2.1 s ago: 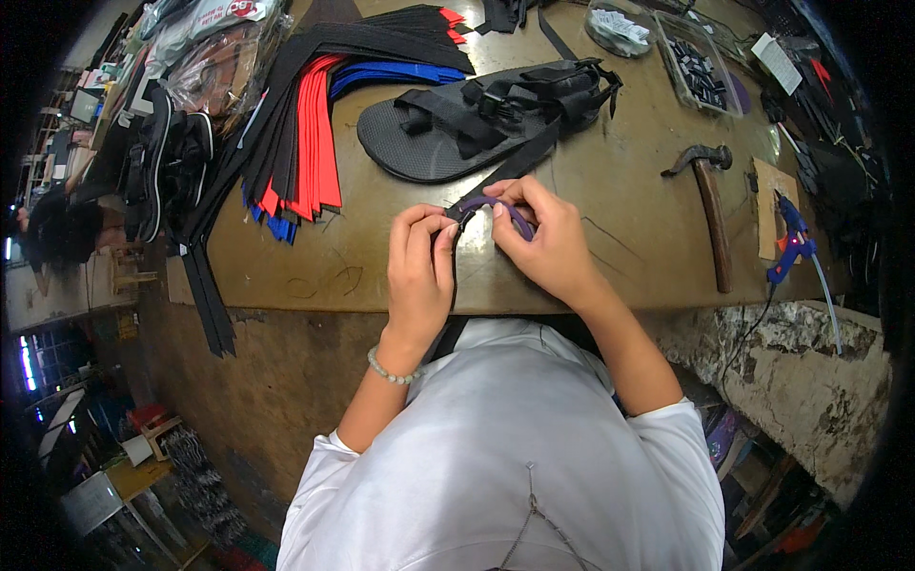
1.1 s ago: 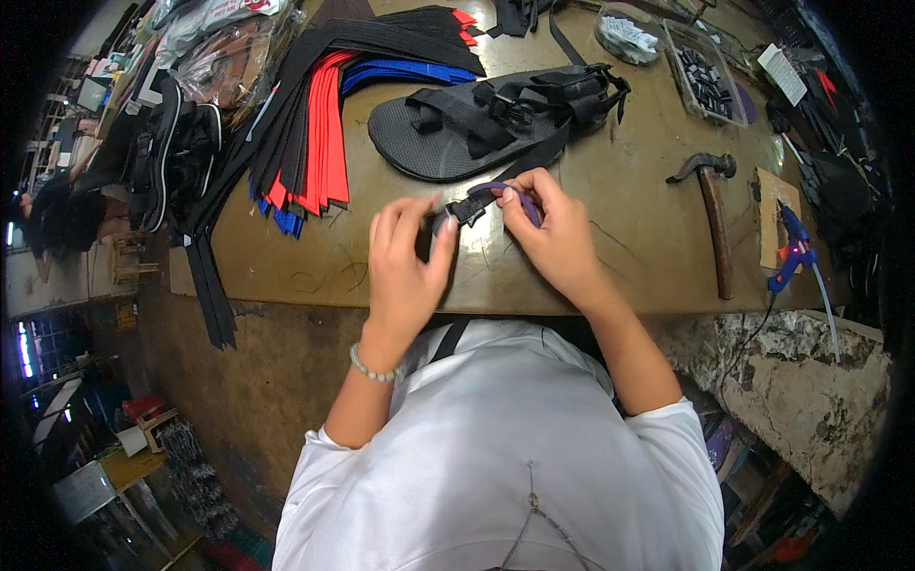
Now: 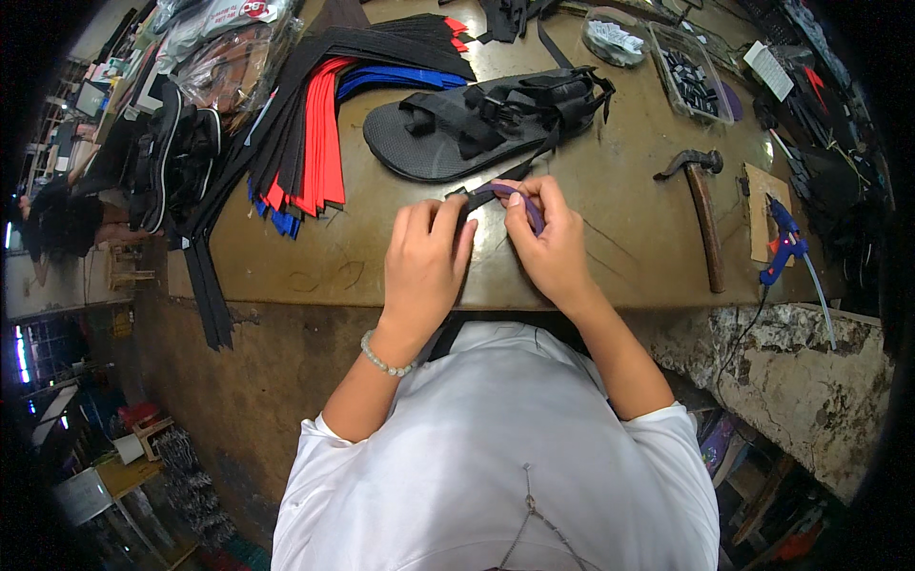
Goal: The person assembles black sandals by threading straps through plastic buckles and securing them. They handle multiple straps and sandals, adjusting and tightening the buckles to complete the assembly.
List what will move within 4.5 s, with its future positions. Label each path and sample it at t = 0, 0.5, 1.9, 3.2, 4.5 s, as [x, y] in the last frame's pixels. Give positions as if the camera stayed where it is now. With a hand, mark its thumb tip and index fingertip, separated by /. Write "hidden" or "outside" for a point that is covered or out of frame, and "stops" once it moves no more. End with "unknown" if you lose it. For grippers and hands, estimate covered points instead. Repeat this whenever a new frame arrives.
left hand: [465, 229]/[455, 213] [462, 224]/[455, 216] [439, 213]/[435, 205] [466, 230]/[458, 212] [453, 219]/[448, 211]

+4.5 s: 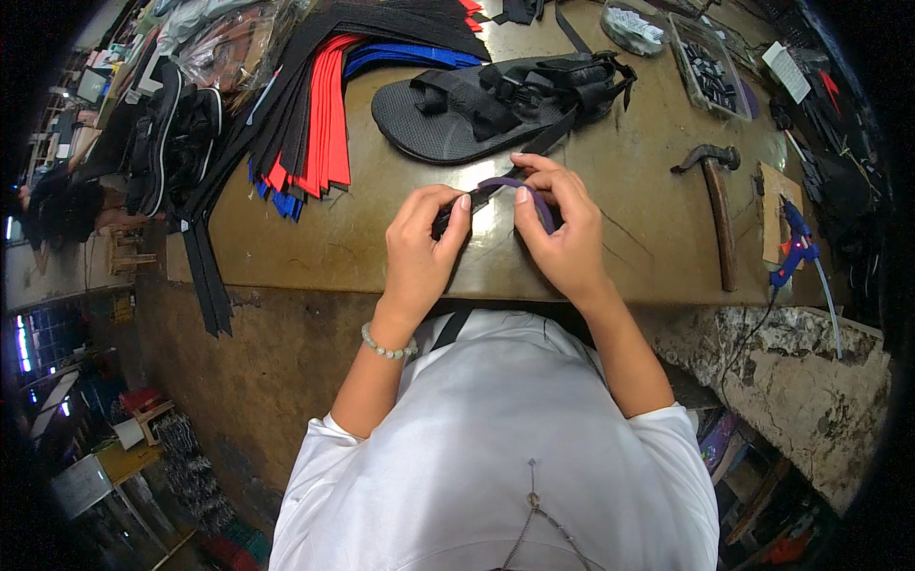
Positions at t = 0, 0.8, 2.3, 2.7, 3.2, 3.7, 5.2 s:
purple thread snips: [526, 191] [528, 176] [531, 178] [731, 179] [738, 164] [522, 206] [505, 195]
left hand: [464, 203]/[458, 195] [459, 202]/[435, 156] [465, 213]/[452, 166] [462, 209]/[463, 176] [465, 214]/[452, 187] [460, 225]/[454, 211] [456, 209]/[421, 151]
right hand: [519, 195]/[526, 186] [521, 176]/[522, 173] [532, 173]/[533, 168] [737, 185]/[736, 192] [723, 164]/[726, 168] [520, 211]/[522, 205] [503, 204]/[507, 196]

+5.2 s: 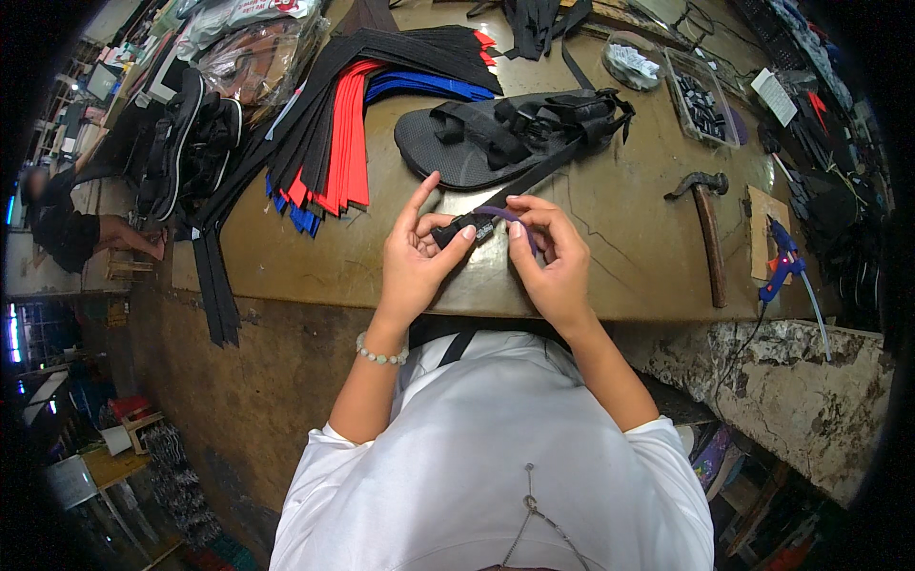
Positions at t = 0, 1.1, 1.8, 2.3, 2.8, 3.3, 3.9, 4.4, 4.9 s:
purple thread snips: [515, 220] [718, 192] [705, 193] stops
left hand: [469, 233]/[436, 177] [487, 245]/[467, 240] [515, 142]/[527, 113] [519, 145]/[528, 116] [523, 146]/[531, 118] [524, 130]/[528, 110] [518, 121]/[514, 111] [438, 78]/[429, 60] [513, 136]/[512, 102]
right hand: [512, 229]/[516, 222] [701, 196]/[711, 187] [577, 156]/[577, 143] [570, 149]/[567, 143] [565, 142]/[562, 141] [568, 112]/[561, 126] [560, 112]/[556, 126] [559, 115]/[554, 130] [550, 124]/[545, 131]

